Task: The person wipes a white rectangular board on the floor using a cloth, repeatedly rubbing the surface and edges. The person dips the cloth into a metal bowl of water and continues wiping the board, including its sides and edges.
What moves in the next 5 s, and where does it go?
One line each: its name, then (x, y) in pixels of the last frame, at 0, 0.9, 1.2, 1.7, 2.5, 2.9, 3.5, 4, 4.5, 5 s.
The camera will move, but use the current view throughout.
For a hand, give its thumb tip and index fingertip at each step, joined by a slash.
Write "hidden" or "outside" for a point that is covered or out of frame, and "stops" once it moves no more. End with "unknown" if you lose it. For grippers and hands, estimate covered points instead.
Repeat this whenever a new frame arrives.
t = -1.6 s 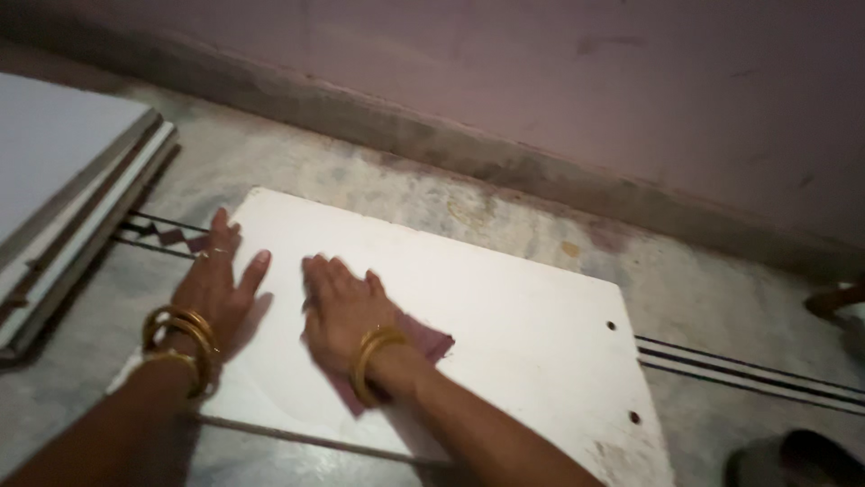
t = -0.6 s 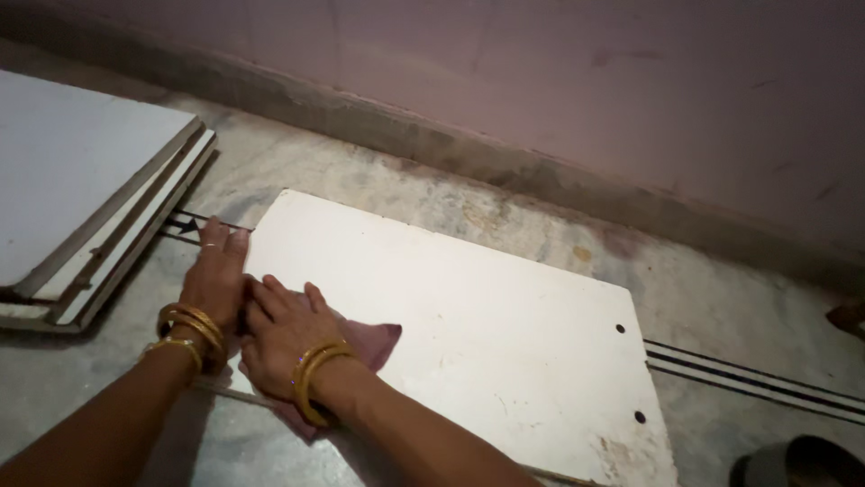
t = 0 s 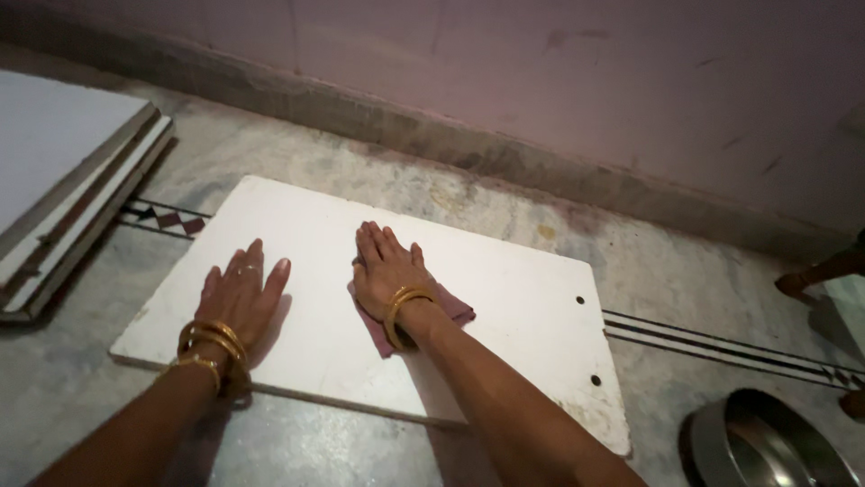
purple striped cloth: (412, 308) (471, 355) (458, 406) (458, 421) (339, 371) (315, 341) (262, 340) (233, 346) (238, 371) (242, 389)
white board with two holes: (385, 308) (398, 309) (410, 322) (419, 334) (379, 332) (352, 332) (347, 338) (346, 338) (335, 337) (341, 334)
left hand: (283, 299)/(278, 259) (335, 304)/(308, 260) (333, 295)/(303, 251) (310, 278)/(280, 245) (177, 267)/(153, 251) (113, 269)/(111, 258) (68, 266)/(86, 265) (50, 272)/(76, 272) (60, 272)/(77, 270) (64, 272)/(68, 275)
right hand: (359, 271)/(363, 231) (399, 330)/(393, 277) (369, 406)/(349, 356) (374, 403)/(354, 351) (257, 342)/(249, 299) (258, 300)/(266, 254) (197, 300)/(187, 263) (162, 314)/(124, 283) (178, 350)/(121, 315) (185, 368)/(125, 330)

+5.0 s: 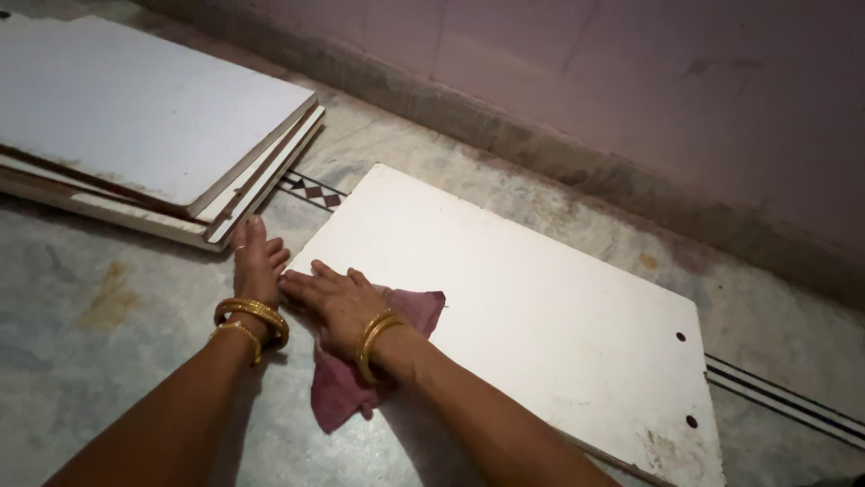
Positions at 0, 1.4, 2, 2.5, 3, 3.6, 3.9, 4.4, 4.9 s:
purple striped cloth: (368, 349) (430, 322) (442, 318) (439, 298) (444, 285) (445, 295) (447, 272) (510, 300) (433, 242)
white board with two holes: (511, 322) (549, 318) (549, 318) (549, 318) (549, 318) (549, 318) (548, 297) (581, 297) (598, 295)
left hand: (253, 218)/(244, 220) (415, 240)/(386, 223) (441, 270)/(425, 266) (419, 214)/(420, 224) (434, 232)/(425, 233) (432, 250)/(412, 238) (477, 262)/(439, 217) (545, 305)/(544, 254) (470, 237)/(451, 188)
right hand: (325, 319)/(287, 276) (434, 261)/(437, 237) (466, 278)/(469, 280) (472, 256)/(460, 244) (489, 253)/(481, 226) (508, 263)/(514, 249) (526, 265)/(535, 248) (562, 256)/(565, 241) (495, 257)/(513, 225)

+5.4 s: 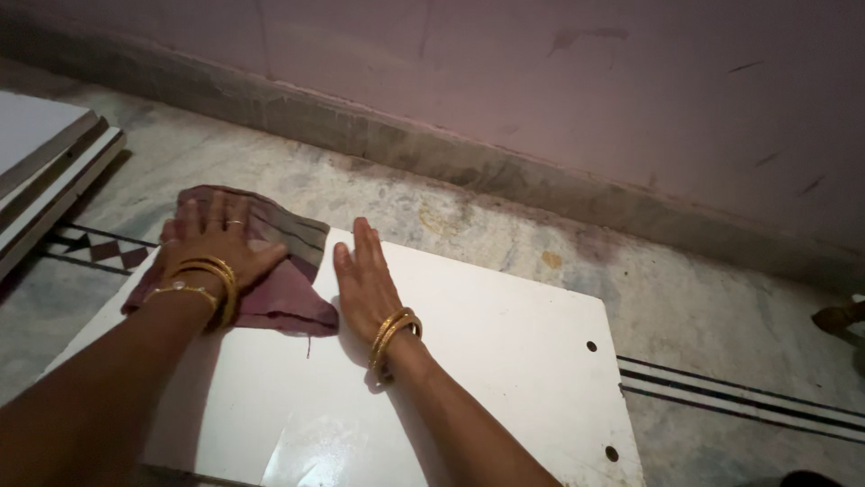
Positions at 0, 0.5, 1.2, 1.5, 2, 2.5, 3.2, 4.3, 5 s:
purple striped cloth: (243, 264) (344, 306) (384, 326) (363, 305) (388, 322) (432, 350) (504, 348) (507, 384) (490, 416)
white board with two holes: (351, 358) (346, 378) (355, 385) (354, 372) (350, 366) (332, 379) (376, 401) (393, 474) (327, 468)
left hand: (285, 247)/(241, 195) (387, 300)/(364, 235) (434, 317)/(411, 253) (404, 299)/(382, 241) (432, 322)/(418, 259) (479, 350)/(468, 284) (557, 346)/(536, 285) (541, 397)/(525, 337) (442, 358)/(420, 301)
right hand: (338, 246)/(362, 220) (413, 240)/(428, 224) (483, 268)/(491, 260) (511, 287)/(526, 275) (574, 274)/(589, 280) (599, 254)/(579, 261) (566, 235)/(549, 258) (543, 317)/(559, 299) (463, 359)/(483, 317)

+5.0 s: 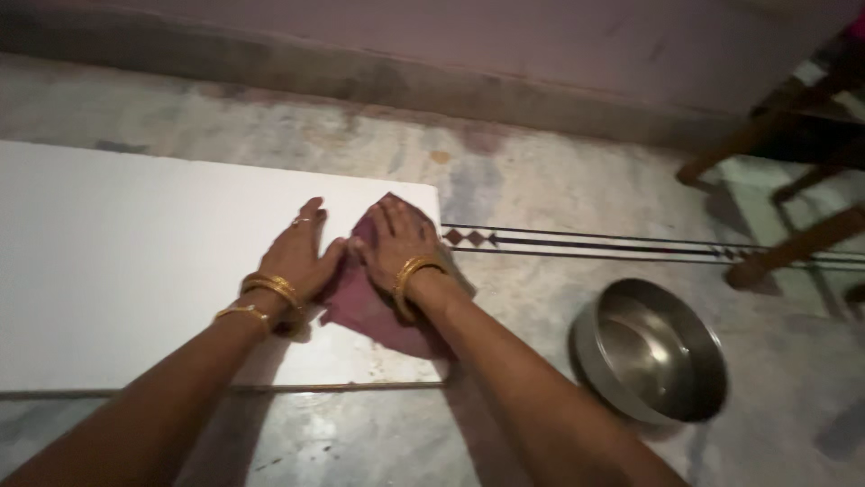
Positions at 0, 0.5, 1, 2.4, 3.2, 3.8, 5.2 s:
purple striped cloth: (389, 281) (282, 290) (180, 353) (347, 355) (366, 272) (356, 340) (394, 271)
white board with two holes: (182, 271) (172, 266) (182, 287) (159, 277) (155, 242) (177, 241) (151, 241)
left hand: (341, 243)/(315, 200) (194, 215)/(144, 186) (22, 266)/outside (260, 330)/(230, 275) (277, 354)/(256, 244) (278, 282)/(244, 232) (337, 269)/(313, 214)
right hand: (355, 238)/(375, 206) (207, 280)/(214, 232) (61, 381)/(50, 328) (293, 342)/(293, 293) (336, 242)/(346, 208) (323, 312)/(350, 268) (358, 224)/(386, 195)

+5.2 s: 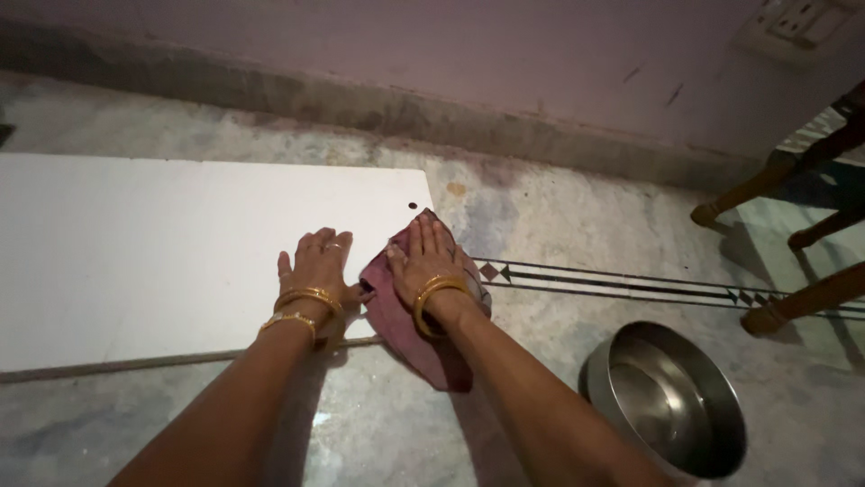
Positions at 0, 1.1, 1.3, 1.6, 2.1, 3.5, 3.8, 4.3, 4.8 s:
purple striped cloth: (423, 298) (422, 364) (427, 356) (415, 369) (405, 331) (343, 344) (394, 325) (217, 339) (375, 299)
white board with two holes: (189, 257) (216, 255) (216, 253) (220, 255) (215, 248) (193, 253) (189, 250) (202, 251) (188, 256)
left hand: (367, 293)/(345, 236) (367, 293)/(350, 240) (366, 291)/(350, 238) (367, 292)/(351, 244) (334, 268)/(332, 224) (216, 301)/(194, 233) (212, 317)/(193, 235) (179, 229)/(139, 195) (241, 319)/(202, 239)
right hand: (391, 249)/(417, 220) (396, 329)/(429, 286) (392, 307)/(429, 269) (363, 359)/(393, 307) (359, 305)/(370, 262) (304, 320)/(312, 271) (351, 292)/(369, 250) (136, 316)/(147, 252) (343, 255)/(366, 222)

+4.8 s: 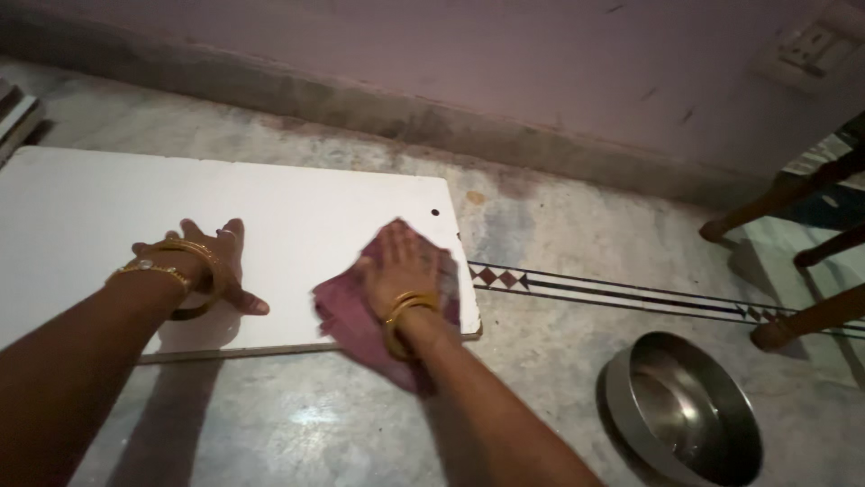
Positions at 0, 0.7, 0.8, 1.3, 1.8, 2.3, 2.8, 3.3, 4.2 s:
purple striped cloth: (392, 303) (444, 337) (440, 321) (361, 282) (350, 332) (388, 254) (341, 239) (434, 243) (241, 319)
white board with two holes: (216, 254) (222, 260) (217, 263) (213, 271) (216, 257) (231, 266) (222, 272) (227, 269) (227, 251)
left hand: (263, 317)/(229, 238) (337, 326)/(316, 257) (336, 331)/(315, 257) (311, 258)/(265, 194) (270, 287)/(231, 206) (268, 297)/(222, 200) (266, 287)/(252, 192) (264, 299)/(255, 200) (245, 278)/(227, 250)
right hand: (363, 259)/(385, 227) (412, 289)/(436, 256) (410, 266)/(435, 237) (314, 245)/(337, 204) (312, 296)/(327, 250) (344, 206)/(368, 179) (287, 201)/(309, 167) (412, 198)/(438, 179) (263, 199)/(266, 180)

